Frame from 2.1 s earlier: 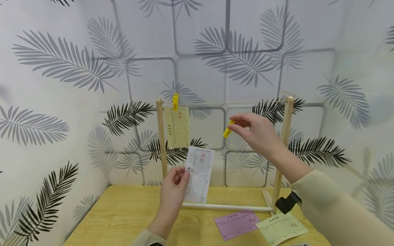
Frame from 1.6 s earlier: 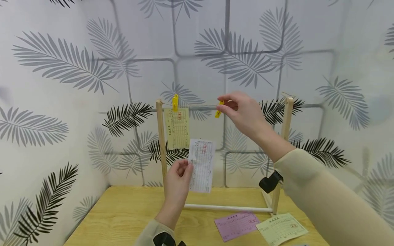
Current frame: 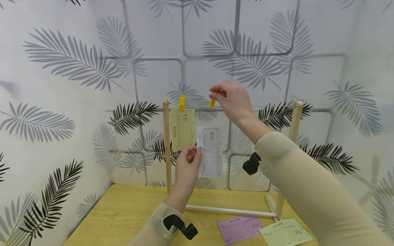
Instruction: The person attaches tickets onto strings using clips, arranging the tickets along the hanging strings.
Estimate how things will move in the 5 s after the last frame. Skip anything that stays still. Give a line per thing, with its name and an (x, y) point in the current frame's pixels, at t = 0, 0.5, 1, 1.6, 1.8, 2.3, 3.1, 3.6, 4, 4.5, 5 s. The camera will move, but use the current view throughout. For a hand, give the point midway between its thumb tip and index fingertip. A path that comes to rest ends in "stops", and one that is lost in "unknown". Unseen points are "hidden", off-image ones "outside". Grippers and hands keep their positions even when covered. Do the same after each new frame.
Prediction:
white paper ticket: (209, 152) (210, 147) (209, 141) (209, 139) (209, 138) (209, 138) (208, 137) (207, 136) stops
yellow plastic clip: (213, 100) (212, 103) (211, 106) stops
left hand: (201, 149) (202, 144) (202, 138) (201, 137) (201, 136) (201, 136) (201, 135) (200, 133) (198, 134) (195, 140) (191, 146)
right hand: (209, 96) (209, 99) (208, 101) (207, 103) (207, 103) (208, 104) (207, 105) (206, 104) (206, 105) (211, 104) (217, 114)

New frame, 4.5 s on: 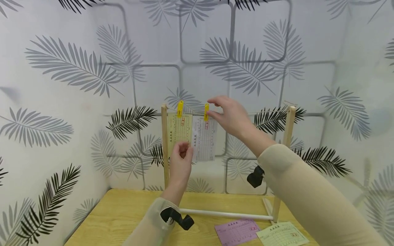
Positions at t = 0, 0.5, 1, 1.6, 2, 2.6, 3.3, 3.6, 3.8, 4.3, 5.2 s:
left hand: (192, 144) (188, 150) (189, 160) (194, 171) (198, 176) (207, 184) (215, 193) (219, 197) (220, 200) (224, 203) (235, 216)
right hand: (208, 109) (214, 118) (219, 138) (229, 165) (238, 178) (249, 189) (257, 201) (262, 206) (267, 211) (282, 224) (296, 244)

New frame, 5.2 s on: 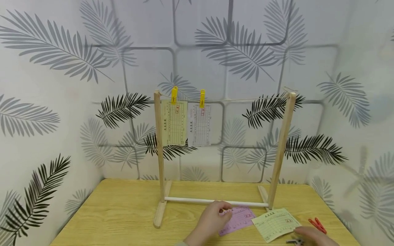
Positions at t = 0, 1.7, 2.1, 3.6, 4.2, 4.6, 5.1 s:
pink paper ticket: (235, 220) (236, 231) (236, 231) (231, 230) (229, 225) (227, 219) (225, 213)
left hand: (231, 204) (224, 214) (224, 216) (221, 217) (219, 214) (220, 211) (218, 208)

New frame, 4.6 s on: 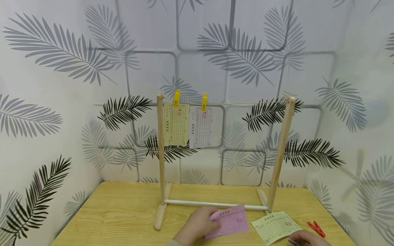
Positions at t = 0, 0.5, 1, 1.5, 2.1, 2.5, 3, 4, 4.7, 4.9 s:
pink paper ticket: (227, 221) (225, 216) (223, 213) (221, 211) (221, 210) (218, 205) (220, 204) (222, 187) (223, 174) (224, 170)
gray clip: (294, 242) (294, 239) (294, 234) (292, 229) (290, 225) (286, 221) (283, 211) (277, 177) (265, 151) (262, 138)
left hand: (220, 214) (218, 211) (217, 208) (216, 204) (216, 203) (214, 201) (213, 196) (214, 182) (214, 172) (215, 169)
right hand: (286, 233) (281, 227) (281, 224) (281, 221) (279, 217) (278, 211) (276, 201) (272, 170) (263, 143) (261, 132)

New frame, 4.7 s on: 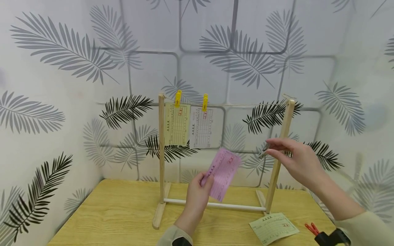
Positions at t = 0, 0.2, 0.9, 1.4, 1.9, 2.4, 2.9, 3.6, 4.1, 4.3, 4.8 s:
pink paper ticket: (222, 174) (223, 171) (224, 156) (223, 148) (224, 143) (225, 141) (226, 137) stops
gray clip: (264, 152) (261, 139) (250, 117) (242, 104) (237, 98) (233, 99) (230, 102) (231, 106) stops
left hand: (214, 172) (215, 169) (216, 157) (216, 151) (219, 146) (219, 143) (220, 141) stops
right hand: (262, 145) (260, 133) (249, 112) (242, 100) (237, 93) (232, 94) (230, 97) (230, 101) stops

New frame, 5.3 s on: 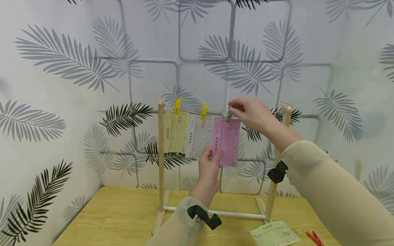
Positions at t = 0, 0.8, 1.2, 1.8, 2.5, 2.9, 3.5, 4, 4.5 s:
left hand: (220, 147) (215, 154) (212, 158) (209, 168) (213, 175) (217, 178) (221, 183) (227, 186) (240, 195)
right hand: (228, 109) (229, 108) (232, 109) (240, 119) (251, 147) (255, 160) (268, 178) (280, 193) (293, 202)

